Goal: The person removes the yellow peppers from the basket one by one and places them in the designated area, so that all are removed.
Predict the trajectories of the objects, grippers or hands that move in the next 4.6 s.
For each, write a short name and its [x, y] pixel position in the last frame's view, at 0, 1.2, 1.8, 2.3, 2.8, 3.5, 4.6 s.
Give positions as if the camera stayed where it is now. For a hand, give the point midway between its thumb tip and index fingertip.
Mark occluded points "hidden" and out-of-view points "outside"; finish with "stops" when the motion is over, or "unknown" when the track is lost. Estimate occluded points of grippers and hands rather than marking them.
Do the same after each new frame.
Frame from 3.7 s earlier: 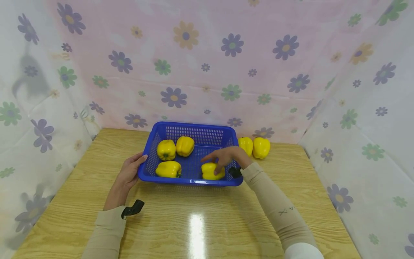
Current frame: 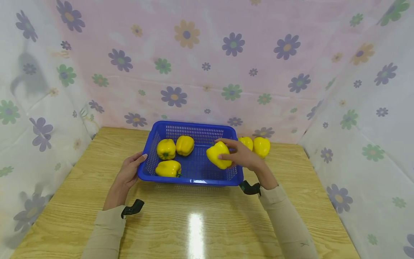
yellow bell pepper: [220, 155] [239, 159] [251, 166] [259, 174] [270, 176] [277, 175] [279, 168]
right hand: [220, 149] [246, 153] [259, 160] [269, 167] [278, 171] [285, 169] [288, 163]

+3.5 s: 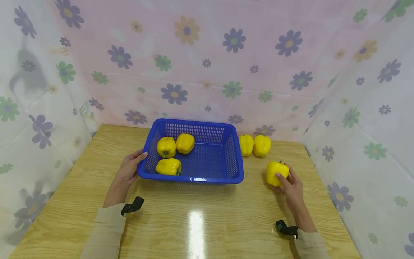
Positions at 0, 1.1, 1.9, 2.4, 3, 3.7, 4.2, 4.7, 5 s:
yellow bell pepper: [278, 173] [279, 167] [281, 152] [281, 148] stops
right hand: [285, 168] [289, 161] [291, 147] [290, 142] [286, 142] [287, 142] [287, 142] [289, 142] [292, 141]

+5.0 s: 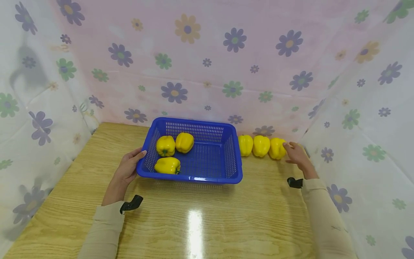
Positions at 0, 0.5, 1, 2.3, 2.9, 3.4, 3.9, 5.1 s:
yellow bell pepper: [184, 142] [184, 142] [184, 142] [184, 142] [184, 142] [184, 142] [184, 142] [195, 150]
right hand: [292, 142] [283, 131] [255, 133] [206, 121] [197, 131] [195, 137] [192, 138] [197, 146]

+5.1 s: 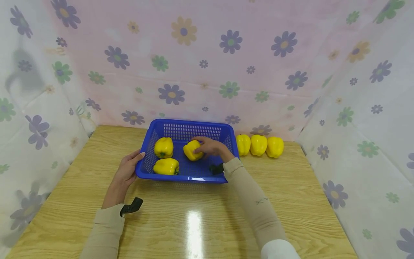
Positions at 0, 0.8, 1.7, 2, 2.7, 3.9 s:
yellow bell pepper: [193, 150] [195, 152] [195, 153] [195, 153] [196, 147] [215, 143]
right hand: [195, 147] [195, 150] [195, 151] [196, 151] [197, 144] [218, 138]

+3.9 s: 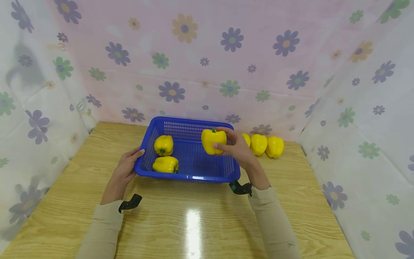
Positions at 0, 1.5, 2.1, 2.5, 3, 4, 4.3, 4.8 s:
yellow bell pepper: [214, 141] [252, 161] [248, 165] [247, 162] stops
right hand: [218, 137] [259, 157] [253, 161] [252, 159] [250, 159] [249, 157] [249, 157] [254, 154]

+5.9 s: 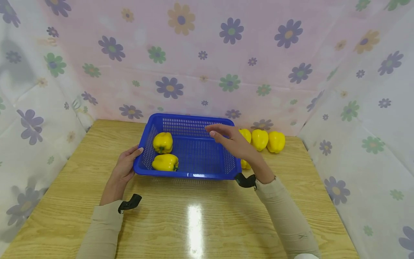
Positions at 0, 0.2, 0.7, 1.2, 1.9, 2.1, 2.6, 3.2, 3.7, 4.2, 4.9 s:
yellow bell pepper: [165, 163] [165, 163] [165, 163] [165, 163] [166, 163] [172, 163] [189, 161] [208, 157] [209, 163] [207, 157] [208, 159]
right hand: [212, 132] [200, 131] [184, 137] [177, 155] [173, 163] [178, 162] [193, 157] [208, 150] [206, 162] [207, 154] [208, 158]

